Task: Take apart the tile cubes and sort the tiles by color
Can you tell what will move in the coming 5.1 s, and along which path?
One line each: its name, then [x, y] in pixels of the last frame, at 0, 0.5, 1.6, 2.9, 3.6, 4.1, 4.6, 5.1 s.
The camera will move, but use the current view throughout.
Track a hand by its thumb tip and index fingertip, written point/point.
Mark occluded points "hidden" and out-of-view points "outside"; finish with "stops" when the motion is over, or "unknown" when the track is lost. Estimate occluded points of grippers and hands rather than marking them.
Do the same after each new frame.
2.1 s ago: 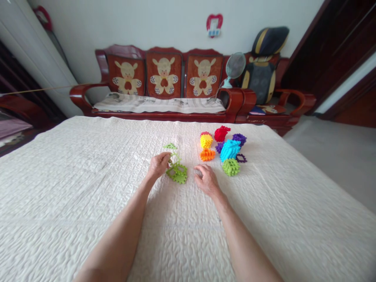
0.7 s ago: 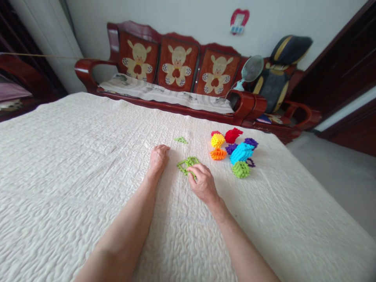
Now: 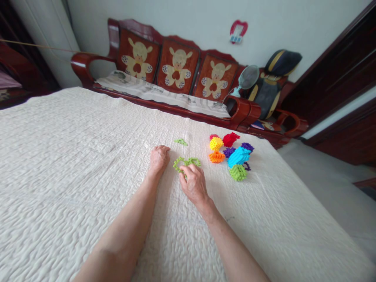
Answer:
green square frame tile: [180, 164] [212, 170] [207, 174] [219, 164] [240, 169] stops
right hand: [182, 173]/[179, 169] [216, 172]/[211, 169] [203, 178]/[210, 170] [220, 172]/[226, 165] [242, 173]/[249, 168] [242, 173]/[249, 167] [215, 175]/[212, 165] [203, 178]/[201, 164]

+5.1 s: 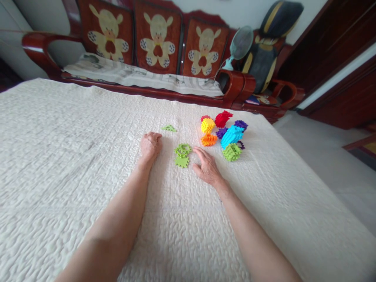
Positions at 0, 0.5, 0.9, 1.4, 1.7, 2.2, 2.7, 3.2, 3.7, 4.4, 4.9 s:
green square frame tile: [184, 149] [185, 148] [196, 149] [230, 143] [234, 149] [233, 150] stops
green square frame tile: [182, 152] [182, 152] [182, 152] [182, 152] [182, 152] [182, 152] [182, 152] [182, 152] [182, 152] [182, 151] [189, 145]
right hand: [196, 163]/[191, 149] [191, 154]/[184, 144] [198, 158]/[198, 147] [227, 151]/[235, 141] [237, 152]/[242, 145] [235, 152]/[239, 146] [216, 152]/[216, 144] [187, 163]/[188, 149] [187, 163]/[187, 150] [185, 159]/[187, 146] [192, 147]/[188, 145]

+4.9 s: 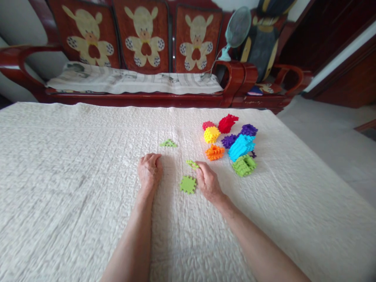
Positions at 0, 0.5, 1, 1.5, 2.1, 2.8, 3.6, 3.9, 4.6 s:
green square frame tile: [193, 164] [202, 170] [202, 172] [201, 170] [202, 165] [248, 164] [230, 166] stops
right hand: [198, 169]/[192, 165] [206, 169]/[199, 165] [198, 174]/[203, 163] [200, 176]/[202, 164] [201, 174]/[205, 160] [251, 167]/[256, 159] [211, 181]/[206, 172] [219, 182]/[214, 179] [240, 166]/[249, 158]

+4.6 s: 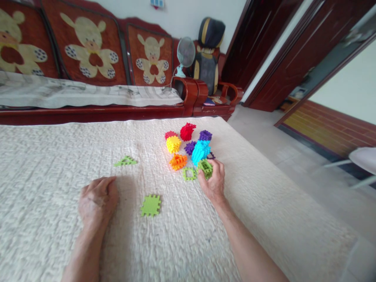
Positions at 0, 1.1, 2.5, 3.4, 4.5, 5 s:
green square frame tile: [189, 174] [187, 177] [174, 186] [204, 167] stops
solid green square tile: [151, 205] [151, 205] [151, 205] [151, 205] [152, 202] [162, 195]
right hand: [201, 170]/[207, 161] [186, 184]/[181, 182] [176, 193]/[173, 180] [206, 169]/[210, 160] [157, 213]/[149, 198] [161, 206]/[160, 193]

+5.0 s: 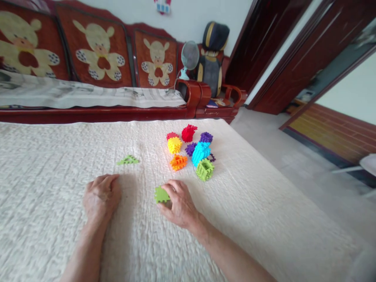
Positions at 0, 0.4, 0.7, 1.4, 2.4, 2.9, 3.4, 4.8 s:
solid green square tile: [162, 194] [166, 192] [166, 192] [203, 163] [207, 165] stops
green triangle tile: [129, 160] [129, 160] [129, 160] [129, 160] [129, 160] [129, 160] [128, 161] [206, 164]
right hand: [161, 205]/[160, 191] [162, 204]/[165, 184] [164, 202]/[164, 188] [198, 169]/[203, 160] [205, 167]/[210, 158] [169, 200]/[161, 195] [130, 163]/[126, 156] [210, 169]/[211, 161]

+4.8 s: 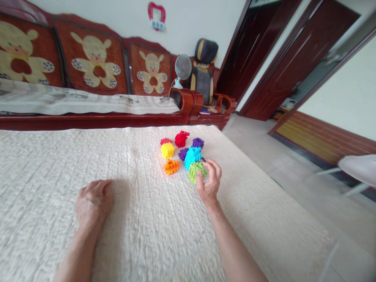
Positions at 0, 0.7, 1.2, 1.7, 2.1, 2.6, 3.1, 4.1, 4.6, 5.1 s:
left hand: [107, 185]/[110, 183] [106, 186]/[112, 185] [107, 186]/[109, 184] [106, 187]/[109, 182] [108, 189]/[114, 183] [105, 219]/[110, 207] [96, 242]/[103, 224] [69, 268]/[80, 243] [69, 269]/[81, 242] [70, 262]/[79, 239]
right hand: [199, 172]/[201, 165] [159, 199]/[156, 201] [159, 200]/[153, 202] [158, 199]/[153, 201] [158, 197]/[153, 199] [159, 196]/[153, 196] [163, 207]/[155, 202] [172, 217]/[168, 205] [173, 217]/[168, 206] [165, 191]/[161, 193]

